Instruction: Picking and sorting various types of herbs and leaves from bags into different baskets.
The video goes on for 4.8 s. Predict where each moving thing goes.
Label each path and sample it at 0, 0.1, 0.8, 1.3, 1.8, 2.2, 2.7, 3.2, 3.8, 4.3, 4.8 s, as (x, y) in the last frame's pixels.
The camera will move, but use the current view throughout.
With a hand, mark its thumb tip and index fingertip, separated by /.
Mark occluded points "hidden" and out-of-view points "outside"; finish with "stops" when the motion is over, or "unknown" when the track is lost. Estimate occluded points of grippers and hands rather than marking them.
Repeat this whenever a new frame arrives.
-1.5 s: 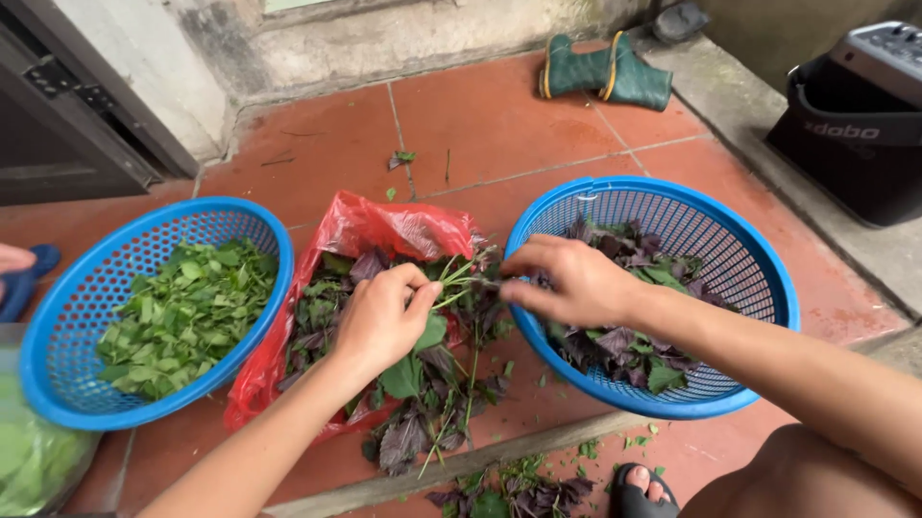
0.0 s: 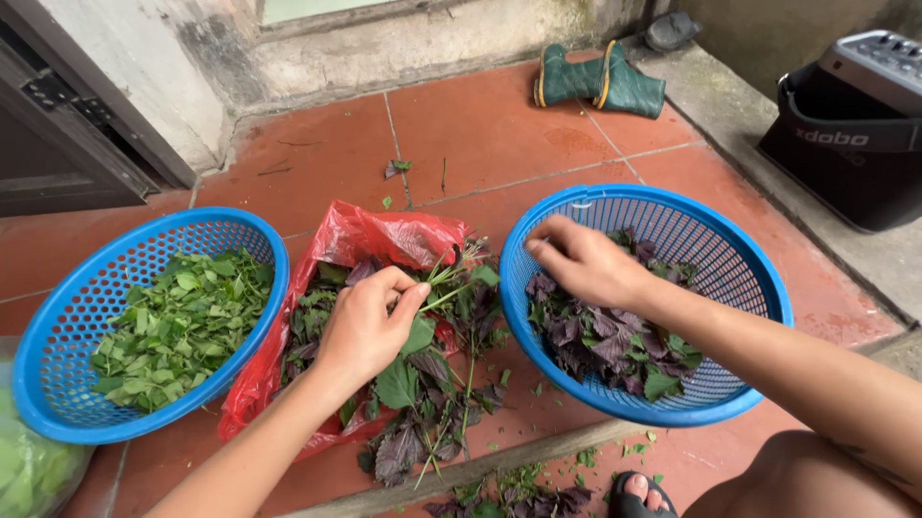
branched perilla sprig with green stems: (444, 285) (447, 293) (459, 297) (467, 298) (443, 313) hidden hidden hidden hidden hidden hidden
long perilla sprig with purple and green leaves: hidden hidden hidden hidden hidden hidden (461, 352) (428, 261) (461, 269) (464, 262) (480, 267)
left hand: (419, 295)/(418, 306) (425, 302)/(424, 310) (443, 311)/(445, 315) (452, 313)/(455, 316) (443, 314)/(446, 318) (473, 421)/(471, 412) (467, 368)/(453, 370) (441, 311)/(435, 307) (455, 304)/(452, 295) (447, 317)/(448, 318) (457, 279)/(476, 297)
right hand: (537, 249)/(532, 248) (527, 266)/(527, 269) (493, 298)/(498, 293) (490, 293)/(490, 294) (548, 261)/(554, 232) (536, 272)/(537, 264) (524, 278)/(523, 275) (529, 275)/(523, 266) (475, 273)/(486, 273) (547, 251)/(526, 231) (501, 292)/(498, 278)

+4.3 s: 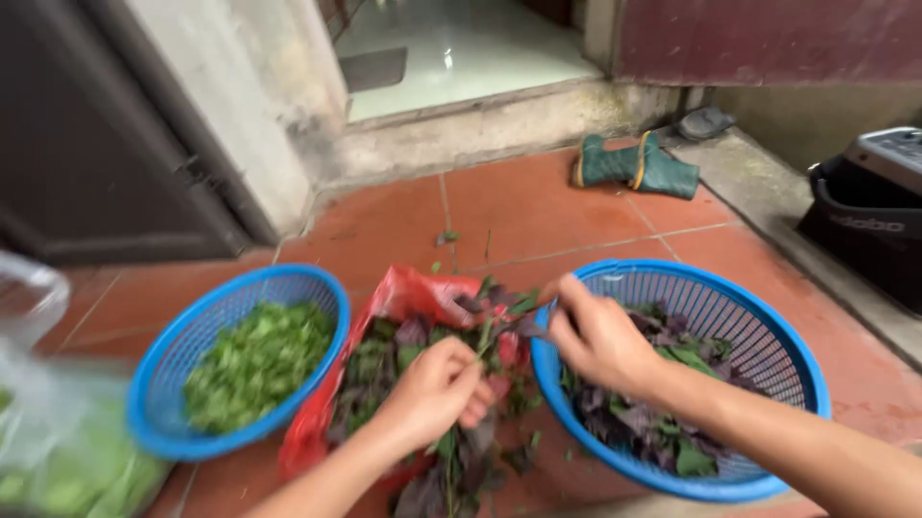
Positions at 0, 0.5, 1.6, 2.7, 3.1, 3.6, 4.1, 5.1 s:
long perilla sprig with purple and green leaves: (491, 325) (507, 331) (493, 310) (495, 325) (507, 350) (494, 375) (496, 362) hidden
perilla sprig with large purple leaves: (409, 478) (409, 478) (409, 478) (409, 478) (409, 478) (409, 478) (409, 478) (401, 498)
left hand: (474, 371)/(475, 372) (486, 340)/(502, 358) (481, 322)/(497, 331) (479, 348)/(481, 346) (486, 355)/(481, 370) (477, 379)/(465, 386) (478, 364)/(491, 381) (415, 485)/(402, 501)
right hand: (560, 321)/(543, 303) (524, 355)/(522, 342) (491, 380)/(485, 379) (526, 330)/(523, 321) (566, 321)/(574, 314) (523, 371)/(499, 352) (523, 355)/(534, 352) (571, 352)/(571, 336)

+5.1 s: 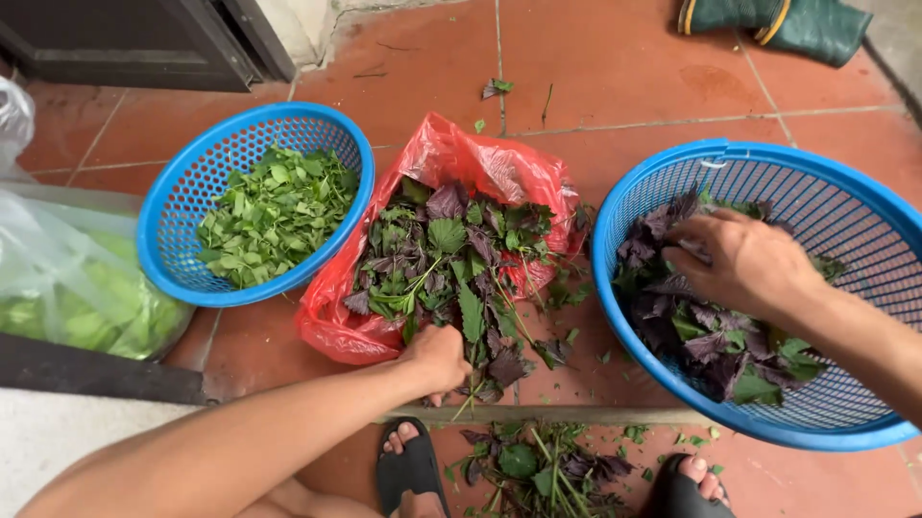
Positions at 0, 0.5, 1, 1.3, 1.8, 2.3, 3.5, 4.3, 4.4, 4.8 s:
perilla sprig with large purple leaves: (444, 383) (463, 369) (516, 246) (534, 261) (568, 315) (578, 301) (576, 319) (567, 299) (568, 297) (568, 261)
left hand: (459, 373)/(445, 386) (483, 379)/(461, 377) (483, 267)/(490, 258) (491, 255)/(500, 252) (552, 263)/(558, 260) (544, 265)/(551, 255) (555, 269)/(560, 281) (553, 272)/(554, 280) (548, 272)/(551, 279) (535, 222)/(549, 230)
right hand: (677, 259)/(679, 237) (666, 270)/(664, 257) (651, 273)/(648, 261) (636, 246)/(624, 231) (580, 284)/(569, 273) (671, 213)/(647, 203) (608, 277)/(618, 272) (597, 307)/(612, 310) (602, 306)/(614, 304) (734, 271)/(751, 251)

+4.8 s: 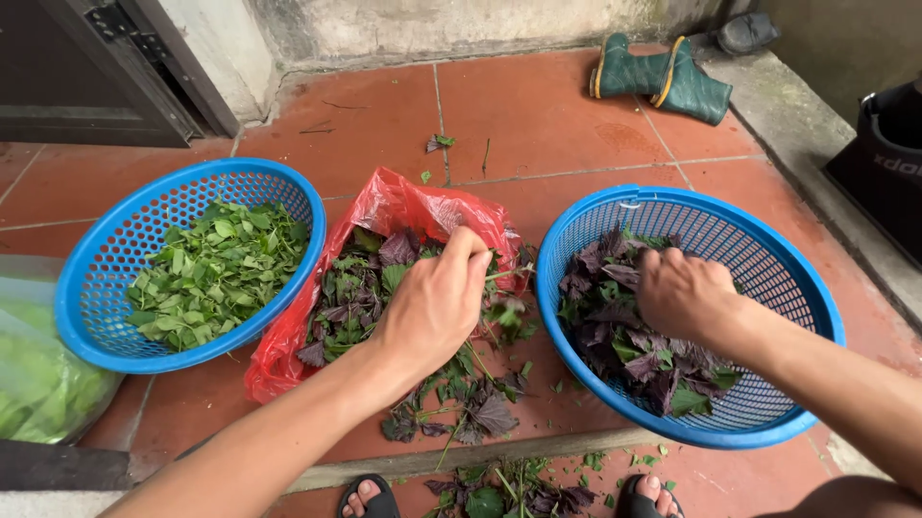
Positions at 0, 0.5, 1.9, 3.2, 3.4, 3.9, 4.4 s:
perilla sprig with large purple leaves: (504, 288) (523, 291) hidden hidden hidden hidden hidden
small purple perilla sprig: hidden hidden (492, 312) (520, 305) (520, 307) (530, 313) (532, 324)
left hand: (472, 256)/(486, 262) (513, 281)/(514, 284) (455, 335)/(465, 326) (509, 338)/(514, 327) (512, 338)/(520, 329) (500, 340)/(509, 337) (501, 337)/(516, 330)
right hand: (647, 290)/(659, 272) (522, 306)/(530, 342) (553, 311)/(549, 298) (543, 303)/(544, 296) (542, 308)/(540, 299) (626, 280)/(637, 274) (555, 320)/(569, 314)

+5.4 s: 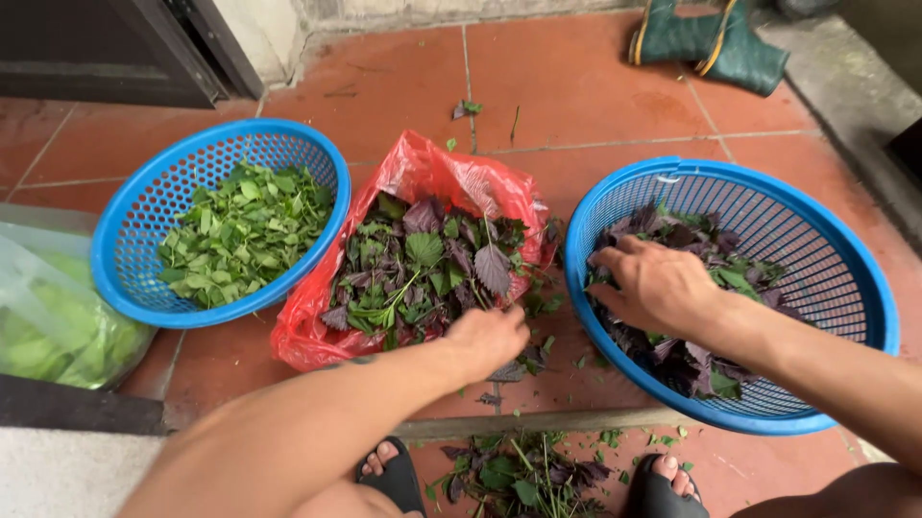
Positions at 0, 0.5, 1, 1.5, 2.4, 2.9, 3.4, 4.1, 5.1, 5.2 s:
thick-stemmed purple perilla sprig: (516, 302) (519, 244) (534, 260) (551, 272) (540, 254) (544, 284) (548, 279) (545, 275) (558, 263) (560, 254)
left hand: (503, 343)/(513, 335) (497, 195)/(490, 188) (530, 224)/(524, 218) (549, 242)/(539, 236) (524, 230)/(535, 225) (541, 260)/(549, 256) (543, 258)/(553, 253) (538, 239)/(542, 240) (540, 236)/(560, 226) (534, 215)/(548, 204)
right hand: (599, 295)/(603, 265) (599, 292)/(597, 275) (560, 283)/(557, 267) (567, 286)/(570, 285) (569, 296)/(570, 245) (567, 289)/(563, 292) (568, 292)/(565, 302) (564, 311)/(565, 305) (605, 268)/(594, 265) (634, 254)/(628, 254)

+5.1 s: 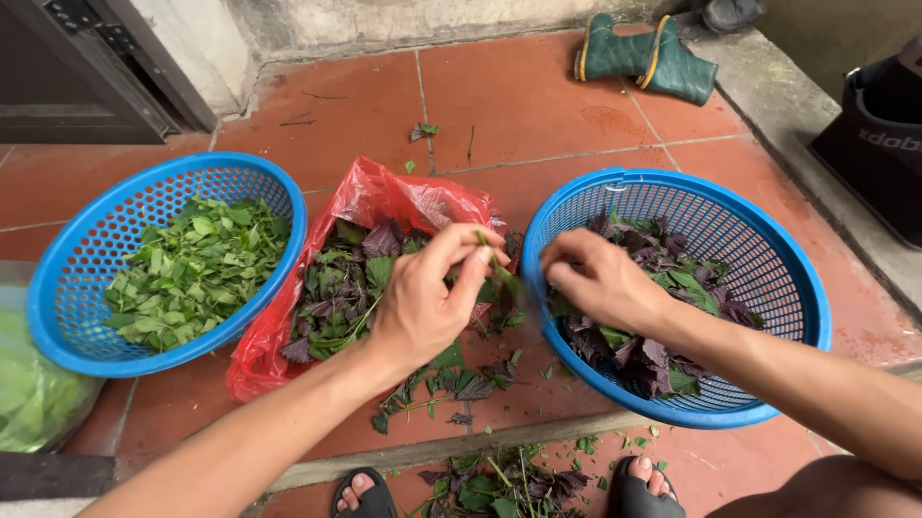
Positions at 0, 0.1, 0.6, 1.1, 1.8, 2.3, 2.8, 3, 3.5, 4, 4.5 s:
thick-stemmed purple perilla sprig: (503, 273) (502, 265) (494, 254) (503, 299) hidden hidden hidden hidden hidden hidden hidden
thin green-leaved sprig: hidden hidden hidden hidden (367, 307) (375, 304) (440, 443) (481, 492) (475, 494) (475, 494) hidden
leafy perilla sprig: hidden hidden hidden hidden hidden hidden hidden hidden hidden (341, 290) (485, 279)
left hand: (482, 249)/(502, 238) (474, 230)/(486, 218) (467, 232)/(482, 224) (492, 260)/(497, 269) (371, 313)/(349, 273) (387, 283)/(378, 278) (476, 427)/(472, 419) (482, 498)/(484, 460) (383, 271)/(378, 259) (328, 311)/(320, 305) (458, 294)/(463, 295)
right hand: (555, 273)/(546, 272) (583, 258)/(579, 258) (524, 295)/(519, 313) (597, 283)/(597, 271) (562, 301)/(563, 279) (559, 301)/(555, 283) (553, 306)/(547, 291) (554, 307)/(547, 292) (549, 307)/(544, 292) (544, 305)/(538, 290) (512, 312)/(505, 260)

